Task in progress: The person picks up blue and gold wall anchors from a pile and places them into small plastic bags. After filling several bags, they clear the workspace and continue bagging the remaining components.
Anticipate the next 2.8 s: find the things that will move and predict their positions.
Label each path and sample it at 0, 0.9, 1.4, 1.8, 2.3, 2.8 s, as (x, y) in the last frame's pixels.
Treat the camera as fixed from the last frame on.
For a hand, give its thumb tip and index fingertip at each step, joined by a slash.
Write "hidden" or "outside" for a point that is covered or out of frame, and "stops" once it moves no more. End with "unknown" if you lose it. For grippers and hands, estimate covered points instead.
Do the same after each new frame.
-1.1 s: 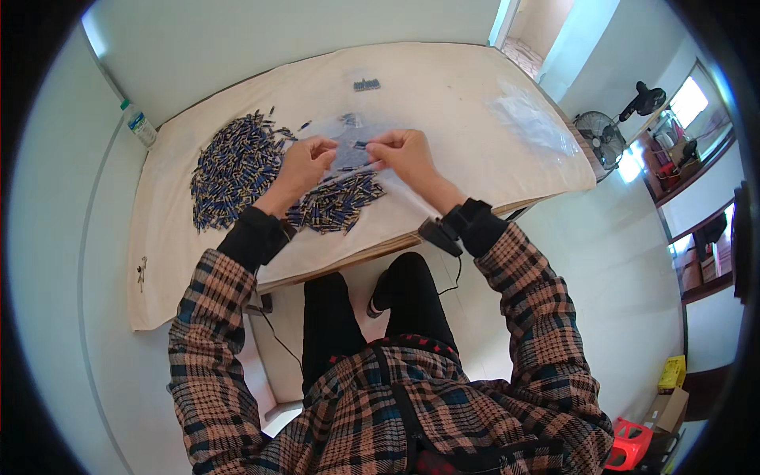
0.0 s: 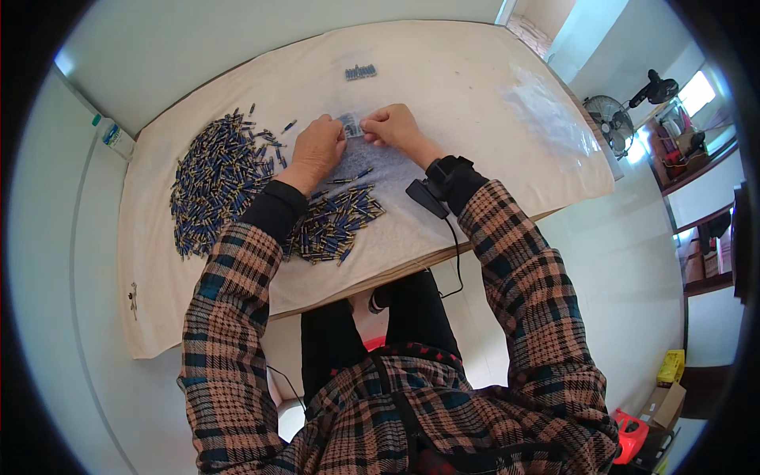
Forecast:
small clear plastic bag of anchors: (350, 126) (340, 128) (338, 129) stops
left hand: (342, 144)/(338, 140) (324, 142)/(323, 133) (323, 146)/(325, 126) (318, 156)/(330, 141) (314, 164)/(328, 149) (314, 163)/(329, 150)
right hand: (363, 124)/(362, 127) (356, 129)/(363, 132) stops

